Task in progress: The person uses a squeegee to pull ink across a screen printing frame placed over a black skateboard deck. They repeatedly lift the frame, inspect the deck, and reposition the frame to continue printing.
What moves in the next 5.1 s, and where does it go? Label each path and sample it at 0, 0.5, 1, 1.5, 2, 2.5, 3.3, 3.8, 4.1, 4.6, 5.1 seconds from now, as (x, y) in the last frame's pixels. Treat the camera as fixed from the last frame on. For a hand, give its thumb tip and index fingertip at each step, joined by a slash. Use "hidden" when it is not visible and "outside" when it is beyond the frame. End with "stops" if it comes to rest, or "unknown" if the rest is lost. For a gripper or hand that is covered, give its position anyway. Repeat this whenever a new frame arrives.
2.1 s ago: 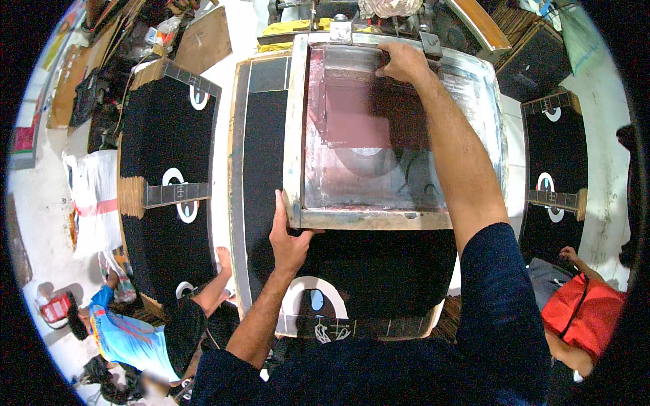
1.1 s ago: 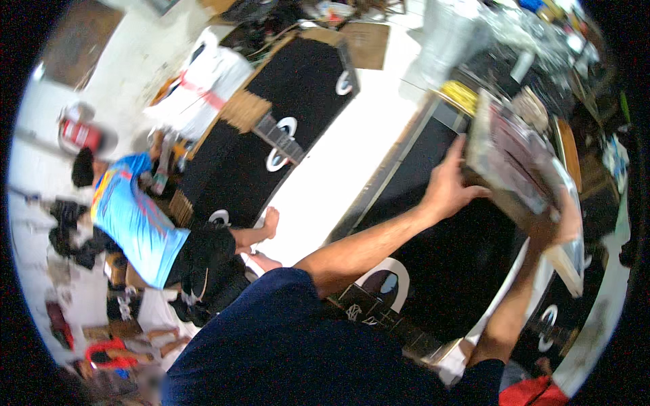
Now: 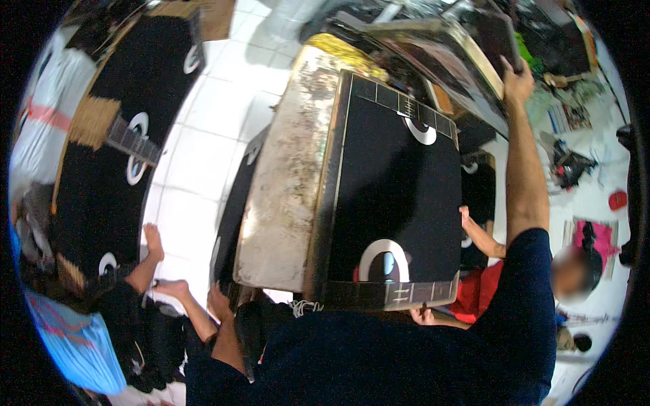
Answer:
squeegee: (503, 43) (516, 53) (511, 61) (496, 51) (504, 57) hidden hidden (500, 57) (443, 128) (388, 123) (386, 94)
screen printing frame: (447, 66) (455, 70) (461, 76) (456, 80) (458, 77) (465, 85) (482, 114) (463, 87) (430, 129) (387, 142) (387, 142)
board with black printed fabric: (236, 208) (225, 172) (272, 122) (311, 178) (293, 172) (344, 194) (334, 192) (338, 181) stops
left hand: (219, 287)/(214, 283) (182, 248)/(178, 244) (278, 208)/(287, 196) (394, 281)/(402, 265) (187, 264)/(184, 266) (231, 246)/(228, 256) (251, 260)/(219, 249) (265, 229)/(232, 216) (349, 115)/(352, 123) (333, 187)/(312, 155) (329, 196)/(312, 157)
right hand: (503, 57)/(514, 57) (509, 55)/(518, 54) (509, 53)/(518, 51) (493, 47)/(502, 40) (500, 54)/(510, 49) (504, 61)/(514, 58) (512, 54)/(520, 51) (499, 70)/(508, 61) (449, 137)/(452, 128) (390, 130)/(393, 118) (382, 96)/(388, 87)

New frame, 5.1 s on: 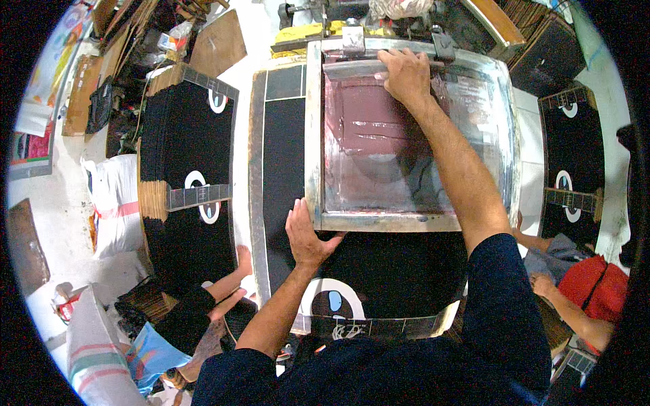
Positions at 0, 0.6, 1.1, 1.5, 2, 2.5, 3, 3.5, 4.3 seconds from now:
squeegee: (384, 69) (395, 134) (410, 88) (400, 135) (402, 107) (400, 71) (402, 147) (406, 112) (400, 117)
right hand: (379, 75)/(382, 58) (400, 134)/(396, 126) (410, 88)/(408, 80) (409, 131)/(407, 119) (413, 121)/(408, 93) (407, 84)/(401, 63) (409, 161)/(405, 144) (406, 121)/(405, 98) (404, 118)/(403, 101)

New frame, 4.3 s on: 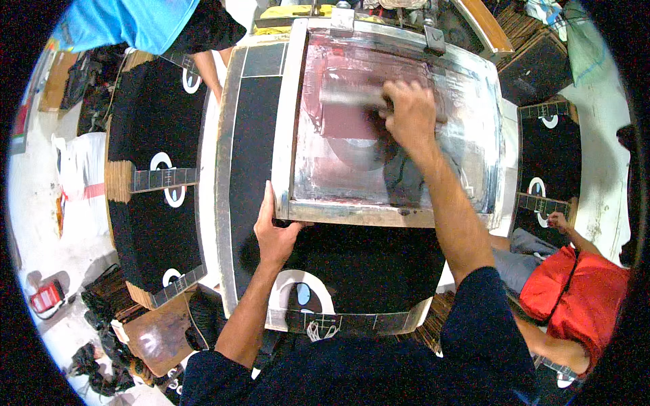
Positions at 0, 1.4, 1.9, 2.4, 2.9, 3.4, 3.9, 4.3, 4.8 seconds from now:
squeegee: (382, 104) outside hidden hidden hidden hidden hidden hidden hidden
screen printing frame: (391, 127) (442, 13) outside outside outside outside outside (459, 0) (470, 4)
board with black printed fabric: hidden hidden (286, 203) (283, 214) (242, 185) (211, 219) (282, 168) (301, 163) (369, 173)
left hand: (306, 217)/(266, 180) (229, 207)/(222, 198) (261, 299)/(263, 302) (248, 301)/(250, 301) (190, 255)/(187, 253) (225, 378)/(220, 384) (388, 318)/(391, 301) (195, 267)/(201, 270) (231, 264)/(239, 278)

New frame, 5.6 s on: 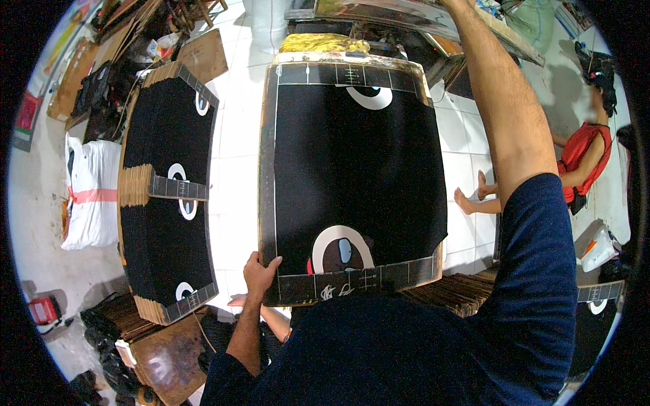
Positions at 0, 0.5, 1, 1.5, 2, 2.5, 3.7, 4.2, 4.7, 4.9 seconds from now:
squeegee: hidden hidden hidden (399, 91) (372, 53) (369, 63) (378, 111) (380, 88) (373, 61) (375, 79)
screen printing frame: (427, 14) (454, 33) (427, 12) (409, 88) (385, 111) stops
left hand: (280, 257)/(264, 258) (277, 249)/(256, 245) (278, 248)/(256, 245) (299, 120)/(319, 119) (339, 181)/(307, 152) (340, 186)/(309, 153) (341, 178)/(311, 150) (339, 173)/(306, 147) stops
right hand: outside outside outside (403, 89)/(404, 91) (370, 60)/(375, 36) (370, 66)/(367, 53) (385, 118)/(380, 107) (382, 94)/(381, 81) (371, 69)/(369, 55) (375, 88)/(375, 76)

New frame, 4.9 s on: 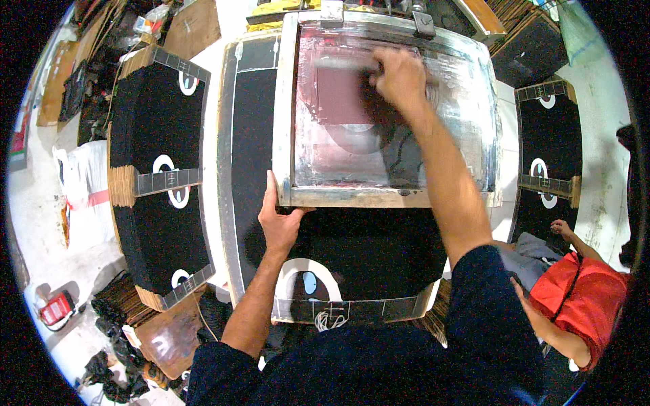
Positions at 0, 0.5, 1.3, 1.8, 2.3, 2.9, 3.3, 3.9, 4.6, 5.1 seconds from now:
squeegee: (376, 65) (397, 149) hidden hidden hidden hidden hidden hidden hidden hidden
screen printing frame: (386, 114) (396, 113) outside outside outside outside outside outside (498, 1) (527, 20)
board with black printed fabric: hidden hidden hidden (272, 215) (241, 192) (154, 258) (272, 206) (300, 174) (343, 193) (340, 196)
left hand: (310, 205)/(269, 172) (311, 202)/(257, 163) (271, 277)/(270, 277) (272, 290)/(271, 284) (221, 281)/(220, 280) (167, 314)/(154, 315) (387, 324)/(396, 313) (191, 270)/(204, 276) (239, 274)/(237, 277) (251, 283)/(234, 277)
right hand: (375, 77)/(375, 60) (405, 153)/(397, 134) unknown

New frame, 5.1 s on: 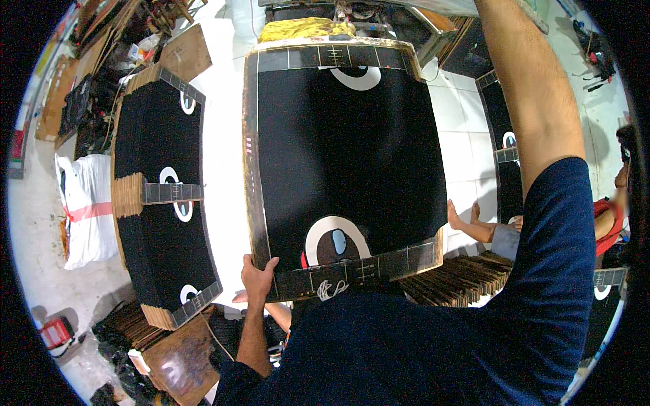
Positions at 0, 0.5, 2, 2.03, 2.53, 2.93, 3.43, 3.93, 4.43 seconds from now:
squeegee: hidden hidden (356, 44) (356, 45) (363, 57) (366, 74) (370, 90) (367, 76) (362, 73)
screen printing frame: (452, 5) hidden (370, 94) (370, 94) (370, 94) (370, 94) (377, 97) stops
board with black printed fabric: (347, 167) (344, 163) (345, 153) stops
left hand: (276, 259)/(257, 258) (274, 253)/(248, 251) (339, 170)/(297, 146) (338, 170)/(296, 145) (339, 166)/(296, 142) (336, 167)/(295, 144) (335, 164)/(291, 143) (330, 167)/(291, 144) (329, 167)/(292, 144)
right hand: outside outside (360, 51)/(359, 40) (359, 50)/(357, 40) (360, 64)/(362, 51) (370, 81)/(367, 67) (375, 91)/(371, 80) (368, 82)/(366, 67) (364, 79)/(363, 68)

